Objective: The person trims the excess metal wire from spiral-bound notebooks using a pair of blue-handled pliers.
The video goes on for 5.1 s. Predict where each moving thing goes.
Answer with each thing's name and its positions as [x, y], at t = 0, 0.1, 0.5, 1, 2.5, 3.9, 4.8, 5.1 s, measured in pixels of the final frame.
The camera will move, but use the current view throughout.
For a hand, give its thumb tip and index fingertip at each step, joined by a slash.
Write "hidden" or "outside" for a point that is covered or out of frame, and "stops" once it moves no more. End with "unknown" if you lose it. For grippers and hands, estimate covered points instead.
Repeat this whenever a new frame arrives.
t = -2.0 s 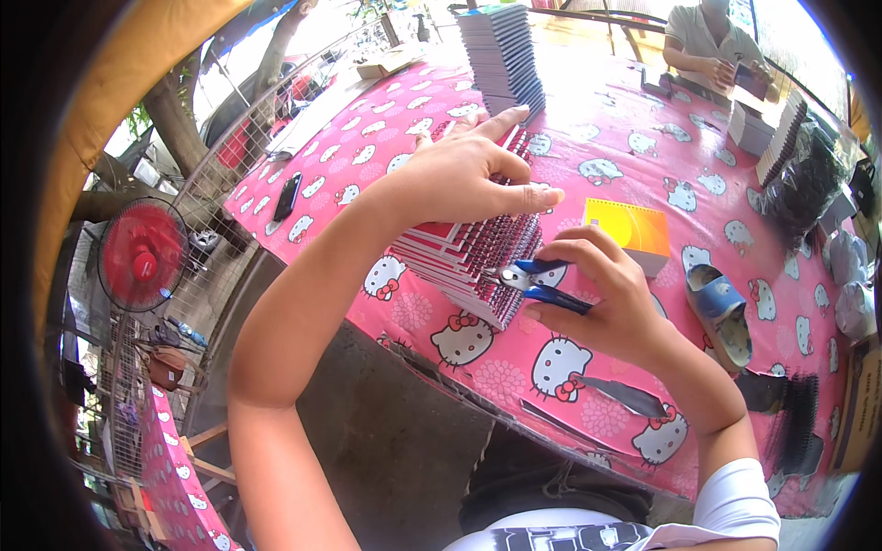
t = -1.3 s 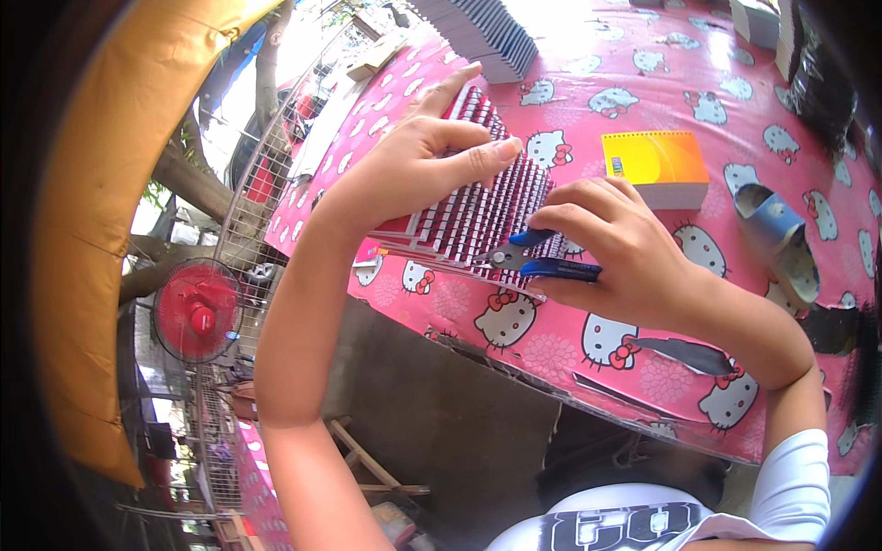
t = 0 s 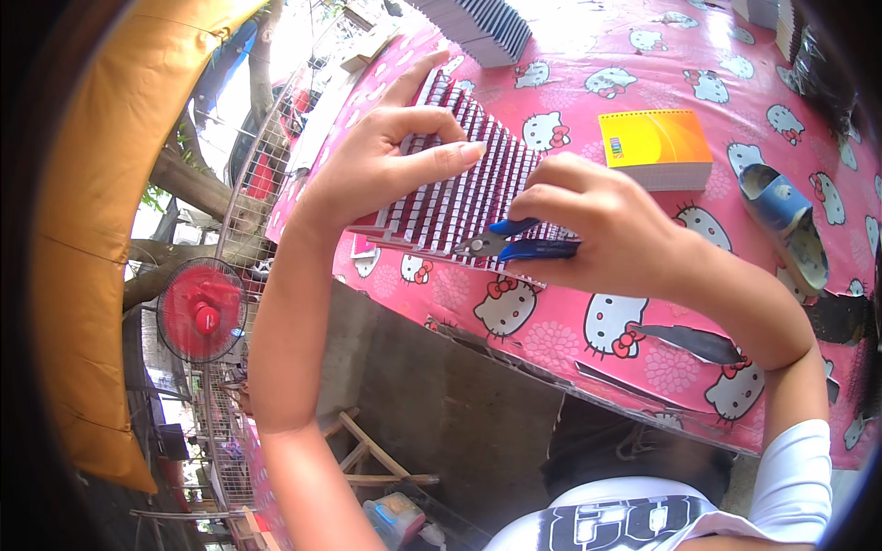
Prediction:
blue-handled pliers: [510, 242] [522, 240] [533, 255] [545, 250] [548, 251] [553, 258] [565, 277] [569, 259]
stack of red spiral notebooks: [458, 190] [458, 193] [469, 196] [471, 195] [462, 178] [466, 175] stops
left hand: [472, 159]/[455, 160] [481, 162]/[461, 159] [495, 167]/[474, 150] [495, 164]/[474, 149] [466, 237]/[492, 218] [477, 242]/[505, 230] [481, 246]/[519, 227] [484, 238]/[526, 216]
right hand: [528, 266]/[513, 220] [534, 265]/[528, 233] [543, 283]/[546, 226] [541, 280]/[542, 242] [561, 280]/[554, 228] [563, 278]/[560, 234] [552, 273]/[576, 274] [575, 282]/[571, 238]

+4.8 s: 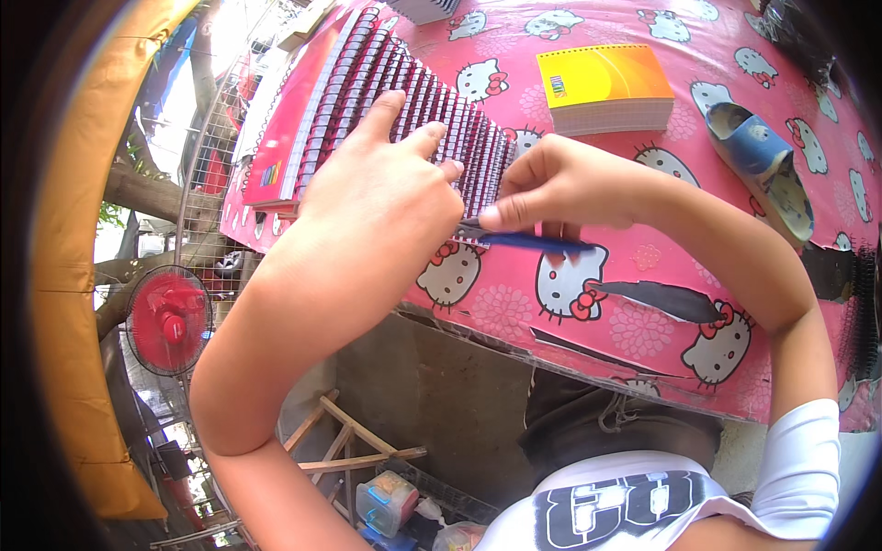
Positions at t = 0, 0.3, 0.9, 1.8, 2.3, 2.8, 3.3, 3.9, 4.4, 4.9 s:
blue-handled pliers: [507, 236] [510, 214] [506, 221] [504, 228] [515, 224] [515, 230] [535, 252] [518, 230] stops
stack of red spiral notebooks: [386, 127] [376, 131] [378, 136] [375, 141] [379, 142] [379, 149] [383, 150] [381, 147] stops
left hand: [403, 211]/[448, 183] [406, 201]/[455, 170] [419, 205]/[465, 186] [417, 211]/[466, 185] [429, 218]/[473, 190] [435, 214]/[480, 190] [442, 212]/[493, 184] [440, 209]/[487, 185] [446, 222]/[485, 201] [454, 231]/[489, 207]
right hand: [488, 233]/[521, 231] [520, 240]/[510, 190] [507, 253]/[516, 206] [517, 243]/[520, 201] [519, 244]/[521, 200] [514, 252]/[529, 218] [501, 236]/[532, 242] [523, 251]/[531, 224] [536, 246]/[523, 203] [521, 250]/[530, 221]

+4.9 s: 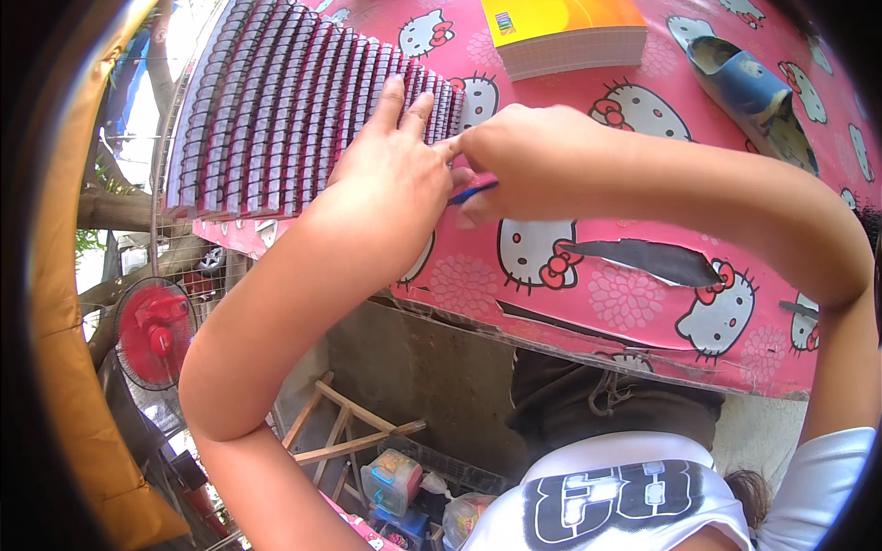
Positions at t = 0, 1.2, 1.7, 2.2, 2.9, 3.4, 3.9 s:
blue-handled pliers: [471, 190] [475, 196] [479, 190] [483, 194] [592, 191] [612, 190] [613, 187]
stack of red spiral notebooks: [311, 117] [322, 121] [322, 121] [327, 128] [330, 103] outside outside
left hand: [401, 200]/[440, 168] [337, 329]/[319, 295] [395, 242]/[342, 205] [432, 206]/[374, 174] [434, 197]/[386, 164] [454, 69]/[401, 44] outside
right hand: [477, 213]/[487, 179] [493, 208]/[480, 166] [500, 204]/[488, 161] [498, 213]/[494, 171] [597, 227]/[586, 164] [626, 231]/[624, 172] outside

